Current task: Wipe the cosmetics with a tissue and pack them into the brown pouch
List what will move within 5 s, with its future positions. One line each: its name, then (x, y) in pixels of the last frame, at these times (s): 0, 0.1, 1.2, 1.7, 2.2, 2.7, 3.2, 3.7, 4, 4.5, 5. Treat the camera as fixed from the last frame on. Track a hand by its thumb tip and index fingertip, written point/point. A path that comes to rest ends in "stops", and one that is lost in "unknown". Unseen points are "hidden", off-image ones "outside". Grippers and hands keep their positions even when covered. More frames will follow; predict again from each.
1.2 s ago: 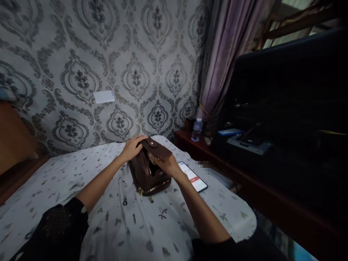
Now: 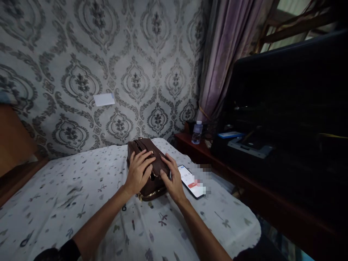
left hand: (150, 165)/(157, 159) (150, 164)/(157, 159) (134, 142)/(134, 145) (133, 142)/(132, 143) (134, 136)/(131, 135) (137, 135)/(134, 134) (144, 134)/(141, 134) (143, 130)/(142, 130) (139, 134)/(137, 134) (135, 134)/(132, 133) unknown
right hand: (161, 170)/(160, 157) (161, 170)/(159, 157) (153, 167)/(153, 157) (153, 168)/(153, 157) (153, 168)/(153, 157) (153, 169)/(153, 157) (153, 171)/(154, 159) stops

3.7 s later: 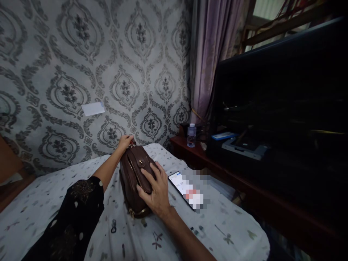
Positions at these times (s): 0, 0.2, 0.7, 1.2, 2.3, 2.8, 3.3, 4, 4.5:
left hand: (135, 138)/(133, 137) (131, 142)/(129, 142) (126, 142)/(123, 141) unknown

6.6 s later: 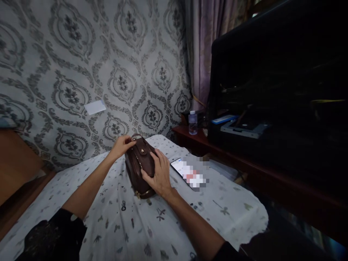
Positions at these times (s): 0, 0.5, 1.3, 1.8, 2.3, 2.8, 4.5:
left hand: (137, 142)/(132, 144) (133, 145)/(131, 148) (146, 144)/(145, 142) stops
right hand: (144, 169)/(149, 152) (145, 168)/(144, 157) (145, 169)/(148, 156) (143, 170)/(146, 158) (143, 170)/(146, 157) (145, 169)/(144, 158) (149, 166)/(149, 157)

